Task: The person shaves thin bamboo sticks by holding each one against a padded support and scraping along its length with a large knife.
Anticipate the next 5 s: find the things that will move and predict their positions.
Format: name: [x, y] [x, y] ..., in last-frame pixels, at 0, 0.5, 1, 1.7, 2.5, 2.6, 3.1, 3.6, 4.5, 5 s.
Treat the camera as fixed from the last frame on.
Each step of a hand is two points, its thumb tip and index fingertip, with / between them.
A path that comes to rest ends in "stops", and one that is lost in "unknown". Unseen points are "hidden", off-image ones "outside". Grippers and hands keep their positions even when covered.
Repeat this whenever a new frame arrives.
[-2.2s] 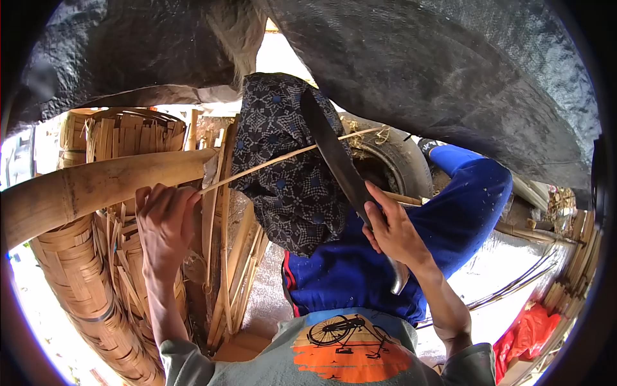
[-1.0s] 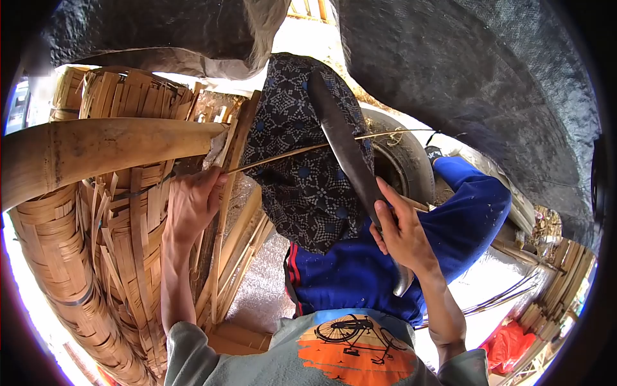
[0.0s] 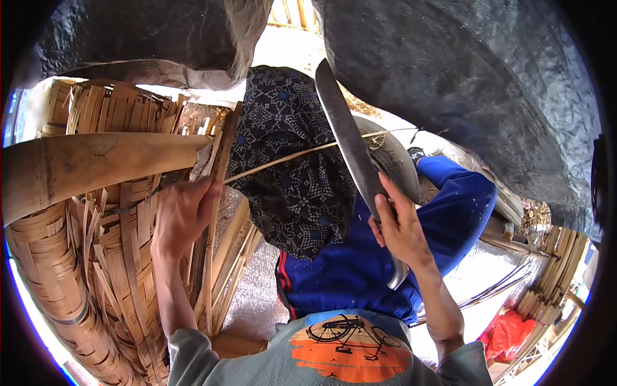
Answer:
large knife with metal handle: [362, 172] [426, 142] [392, 155] [345, 168] [394, 189] [382, 192] [382, 185] [346, 191] [340, 198] [344, 172]
thin bamboo stick: [260, 168] [209, 181] [269, 164] [278, 171] [261, 213] [248, 229] [267, 232] [281, 221] [307, 207] [306, 221]
left hand: [213, 182]/[213, 188] [39, 282]/[37, 276] [100, 249]/[97, 257] [243, 196]/[239, 174] [190, 278]/[198, 297] [201, 273]/[206, 288] [265, 238]/[265, 243] [301, 191]/[292, 199] [297, 210]/[292, 239] [299, 221]/[297, 246]
right hand: [377, 201]/[374, 178] [434, 168]/[437, 143] [403, 174]/[401, 151] [355, 191]/[358, 162] [408, 216]/[405, 187] [392, 222]/[389, 189] [393, 232]/[390, 192] [372, 212]/[377, 188] [354, 218]/[379, 222] [358, 198]/[370, 181]

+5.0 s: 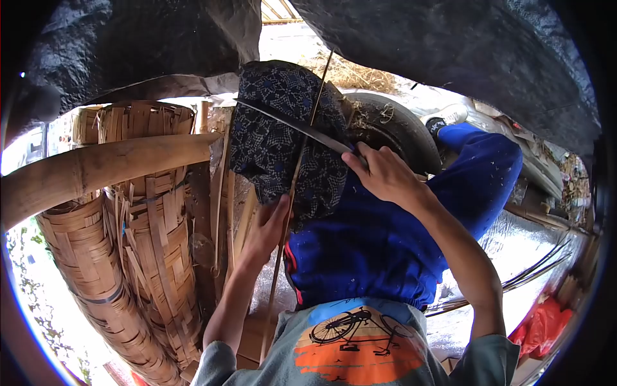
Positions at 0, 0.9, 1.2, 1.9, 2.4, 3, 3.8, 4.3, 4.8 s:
large knife with metal handle: [330, 143] [324, 139] [325, 140] [316, 148] [318, 146] [306, 148] [316, 123] [319, 136] [319, 112]
thin bamboo stick: [292, 193] [286, 171] [284, 166] [282, 199] [282, 198] [274, 167] [274, 183] [294, 175] [290, 198]
left hand: [284, 192]/[287, 218] [290, 168]/[277, 184] [289, 159]/[273, 177] [283, 210]/[273, 234] [278, 214]/[271, 237] [270, 163]/[274, 183] [267, 185]/[280, 206] [294, 179]/[296, 200] [284, 232]/[284, 260]
right hand: [346, 167]/[360, 149] [344, 164]/[359, 153] [347, 165]/[350, 148] [327, 164]/[355, 170] [336, 168]/[358, 167] [333, 171]/[360, 176] [352, 153]/[337, 134] [337, 155]/[366, 164] [331, 127]/[358, 137]

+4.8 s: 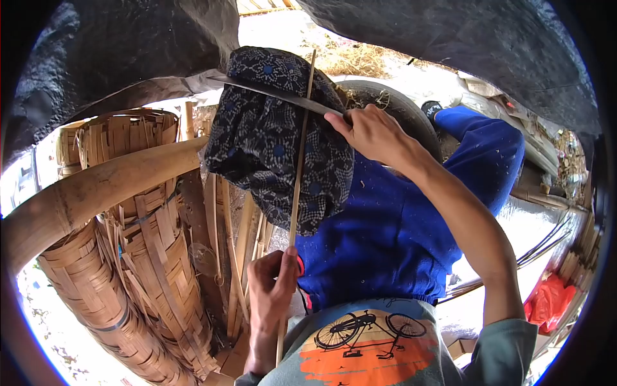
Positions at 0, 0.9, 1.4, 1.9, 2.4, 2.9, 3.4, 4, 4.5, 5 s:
large knife with metal handle: [316, 107] [317, 121] [327, 133] [337, 97] [407, 109] [374, 121] [382, 124] [332, 85] [292, 83] [326, 80]
thin bamboo stick: [295, 207] [292, 229] [294, 221] [262, 232] [237, 167] [233, 171] [213, 202] [297, 157] [273, 158] [282, 150]
left hand: [293, 246]/[296, 274] [284, 263]/[290, 294] [291, 244]/[291, 275] [257, 286]/[269, 312] [262, 174]/[259, 211] [262, 187]/[255, 198] [226, 223]/[242, 231] [299, 177]/[319, 199] [267, 192]/[286, 199] [281, 140]/[288, 147]
right hand: [331, 123]/[360, 131] [333, 137]/[363, 144] [345, 146]/[378, 153] [358, 112]/[384, 121] [411, 133]/[423, 174] [385, 149]/[398, 187] [388, 158]/[403, 193] [301, 112]/[308, 124] [266, 93]/[273, 101] [301, 100]/[310, 118]

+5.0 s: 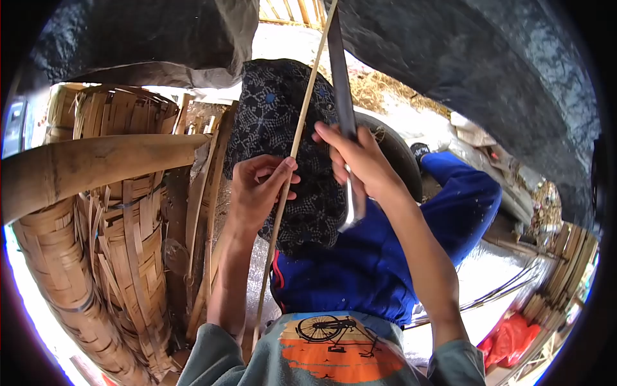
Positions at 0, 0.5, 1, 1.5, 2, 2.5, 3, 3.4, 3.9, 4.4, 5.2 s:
large knife with metal handle: [345, 114] [305, 72] [383, 180] [329, 167] [330, 178] [334, 175] [329, 144] [324, 174] [324, 163] [316, 174] [312, 170]
thin bamboo stick: [290, 169] [272, 183] [279, 161] [277, 171] [282, 186] [288, 192] [284, 214] [289, 191] [287, 204] [286, 215] [291, 198]
left hand: [293, 160]/[295, 167] [273, 199]/[284, 218] [291, 138]/[294, 160] [283, 155]/[283, 180] [289, 167]/[285, 187] [298, 176]/[289, 191] [283, 226]/[278, 243] [287, 192]/[287, 212] [279, 222]/[281, 241] [291, 272]/[293, 266] [293, 221]/[279, 239]
right hand: [320, 128]/[321, 144] [277, 80]/[280, 95] [377, 181]/[374, 184] [361, 196]/[356, 177] [369, 214]/[361, 195] [356, 204]/[372, 209] [344, 164]/[360, 167] [349, 199]/[361, 197] [344, 188]/[347, 179] [334, 192]/[354, 202] [334, 192]/[353, 202]

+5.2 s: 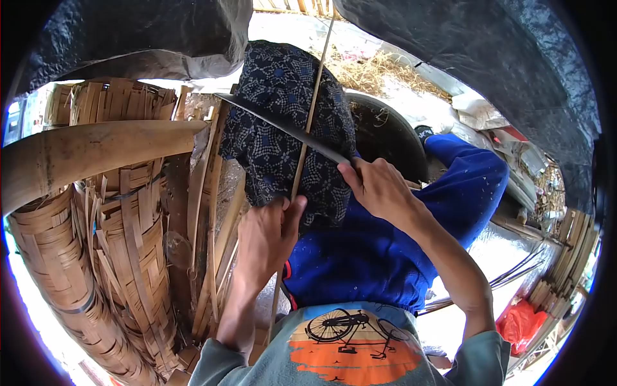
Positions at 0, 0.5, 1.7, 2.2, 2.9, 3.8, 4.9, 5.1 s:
large knife with metal handle: [318, 147] [320, 168] [336, 114] [336, 147] [326, 149] [335, 150] [332, 136] [332, 133]
thin bamboo stick: [298, 176] [299, 177] [302, 195] [305, 163] [301, 158] [304, 164] [301, 192] [299, 205]
left hand: [300, 200]/[286, 220] [301, 193]/[288, 217] [290, 214]/[292, 241] [309, 156]/[294, 178] [302, 159]/[292, 188] [307, 164]/[295, 188] [299, 216]/[291, 249] [293, 244]/[292, 271]
right hand: [342, 168]/[361, 179] [343, 185]/[363, 188] [358, 137]/[359, 123] [352, 170]/[374, 169] [343, 166]/[367, 179] [355, 172]/[368, 169] [339, 154]/[363, 165] [342, 147]/[360, 159]

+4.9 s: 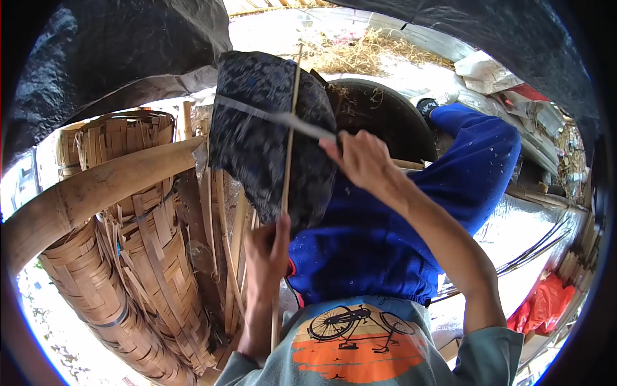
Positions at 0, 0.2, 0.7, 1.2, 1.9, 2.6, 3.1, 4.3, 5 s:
large knife with metal handle: [313, 131] [312, 129] [316, 142] [309, 127] [395, 104] [315, 54] [363, 100] [337, 121] [341, 129]
thin bamboo stick: [285, 193] [286, 206] [285, 205] [283, 233] [273, 179] [281, 187] [273, 187] [275, 204] [269, 209]
left hand: [285, 217]/[283, 249] [282, 244]/[288, 269] [284, 208]/[285, 240] [285, 246]/[290, 273] [275, 180]/[281, 217] [275, 210]/[296, 213] [264, 214]/[276, 234] [280, 209]/[272, 211] [283, 191]/[279, 206]
right hand: [322, 148]/[352, 155] [323, 141]/[347, 149] [334, 156]/[354, 163] [322, 142]/[349, 153] [401, 111]/[398, 154] [289, 57]/[296, 71] [368, 126]/[360, 115] [365, 146]/[374, 134] [368, 153]/[381, 147]

